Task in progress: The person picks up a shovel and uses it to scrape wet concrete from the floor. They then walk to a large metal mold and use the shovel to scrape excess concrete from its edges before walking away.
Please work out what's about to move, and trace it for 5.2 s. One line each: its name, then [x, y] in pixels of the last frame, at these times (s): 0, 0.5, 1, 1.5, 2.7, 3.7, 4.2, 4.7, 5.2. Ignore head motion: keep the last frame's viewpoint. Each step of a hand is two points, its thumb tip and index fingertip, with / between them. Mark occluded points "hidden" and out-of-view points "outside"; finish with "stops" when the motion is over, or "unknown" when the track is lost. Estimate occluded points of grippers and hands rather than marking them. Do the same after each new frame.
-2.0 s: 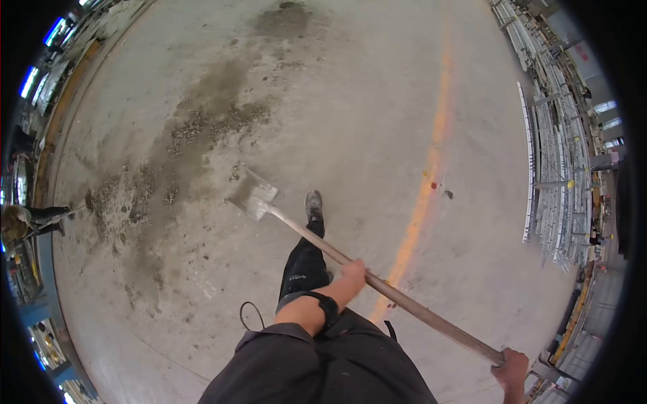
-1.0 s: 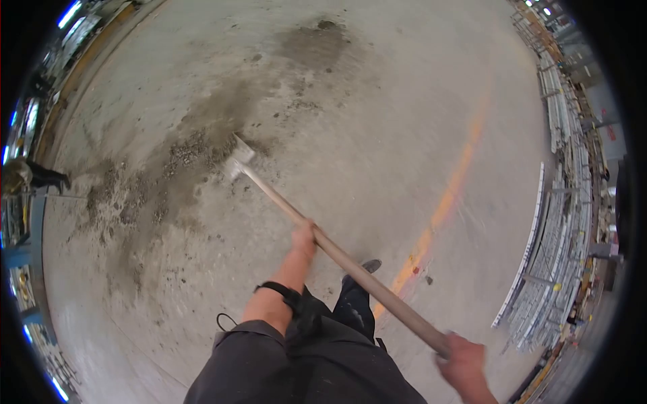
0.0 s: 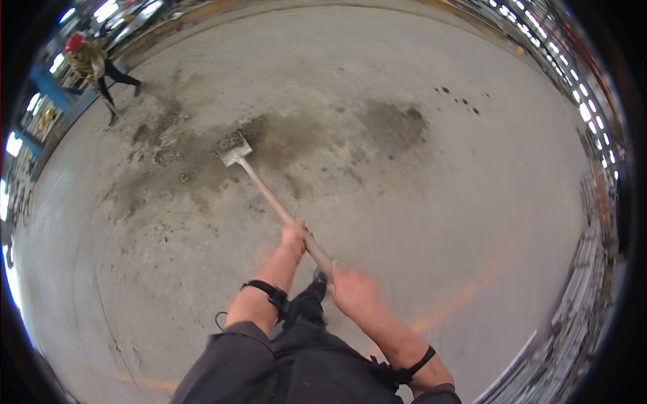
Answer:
long wooden-handled shovel: [283, 215] [366, 239] [373, 244] [435, 278] [458, 188] [431, 198] [414, 179] [431, 172] [509, 189]
left hand: [302, 220]/[303, 224] [376, 245]/[376, 250] [377, 271]/[371, 264] [436, 297]/[432, 300] [458, 208]/[455, 211] [433, 205]/[433, 209] [404, 190]/[405, 194] [409, 184]/[409, 187] [507, 202]/[506, 205]
right hand: [339, 293]/[344, 271] [522, 331]/[526, 322] [492, 343]/[497, 340] [518, 389]/[522, 382] [552, 254]/[554, 250] [545, 238]/[544, 233] [530, 184]/[525, 179] [529, 181]/[521, 171] [580, 223]/[580, 218]

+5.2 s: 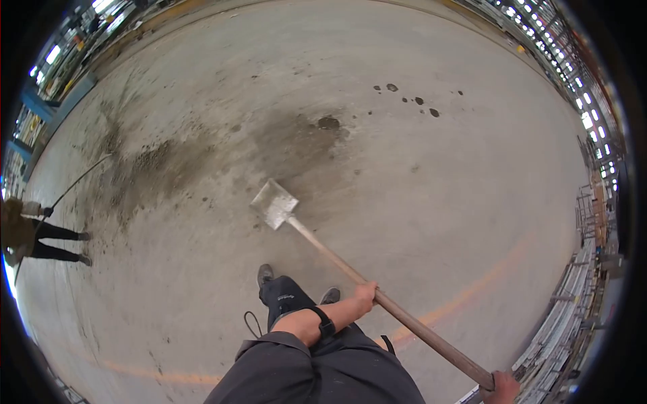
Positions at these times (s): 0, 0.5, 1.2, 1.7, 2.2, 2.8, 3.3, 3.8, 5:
long wooden-handled shovel: [354, 276] [370, 187] [317, 55] [317, 19] outside outside outside outside outside
left hand: [374, 282]/[375, 285] [371, 193]/[371, 196] [323, 74]/[329, 79] [317, 41]/[319, 45] [251, 9]/[254, 10] [236, 6]/[238, 8] [224, 1]/[227, 7] [207, 20]/[209, 22] outside
right hand: [485, 383]/[494, 374] [473, 274]/[481, 256] [363, 67]/[365, 70] [376, 4]/[368, 3] outside outside outside outside outside

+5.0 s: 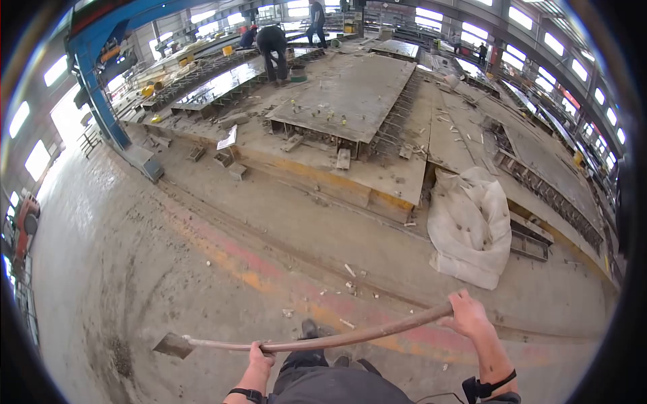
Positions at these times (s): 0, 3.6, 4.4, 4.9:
long wooden-handled shovel: [293, 345] hidden [217, 124] [219, 122]

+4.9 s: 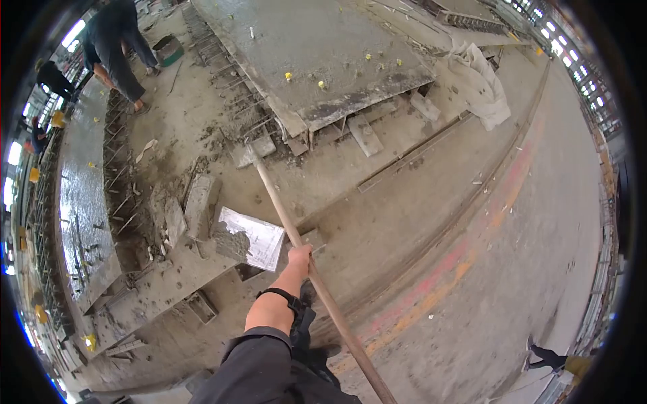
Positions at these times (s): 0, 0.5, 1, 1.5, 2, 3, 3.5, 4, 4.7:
long wooden-handled shovel: [305, 243] [314, 235] [263, 246] hidden hidden outside [211, 393] outside outside

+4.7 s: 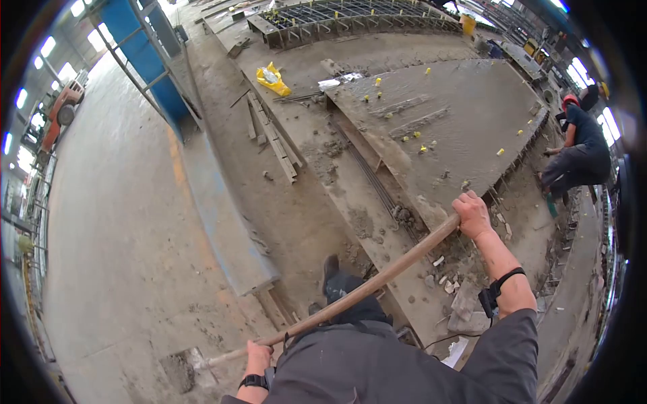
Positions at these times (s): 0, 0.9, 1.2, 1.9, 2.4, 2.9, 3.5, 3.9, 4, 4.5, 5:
long wooden-handled shovel: [298, 328] [299, 163] [283, 64] [282, 44] [289, 120] [345, 204] [311, 151] [272, 114] [271, 118] [273, 31] [269, 45]
left hand: [254, 335]/[263, 335] [290, 163]/[290, 166] [296, 60]/[291, 65] [287, 43]/[286, 46] [295, 109]/[295, 113] [357, 212]/[351, 223] [316, 156]/[315, 160] [277, 118]/[274, 123] [275, 123]/[273, 128] [280, 36]/[279, 40] [272, 39]/[275, 42]
right hand: [462, 212]/[460, 209] [495, 226]/[498, 219] [374, 150]/[382, 151] [350, 139]/[358, 139] [381, 306]/[390, 305] unknown

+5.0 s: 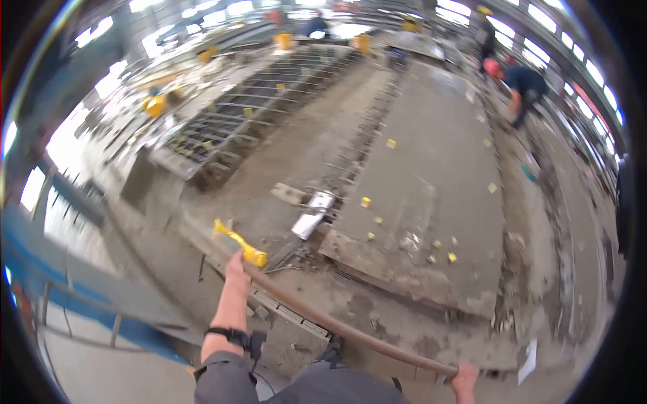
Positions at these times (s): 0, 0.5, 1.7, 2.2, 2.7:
long wooden-handled shovel: [253, 275] [401, 372] [532, 360] [556, 352] hidden
left hand: [241, 251]/[246, 252] [367, 325]/[368, 332] [528, 362]/[524, 361] [526, 329]/[522, 328] unknown
right hand: [454, 373]/[461, 368] outside outside outside unknown

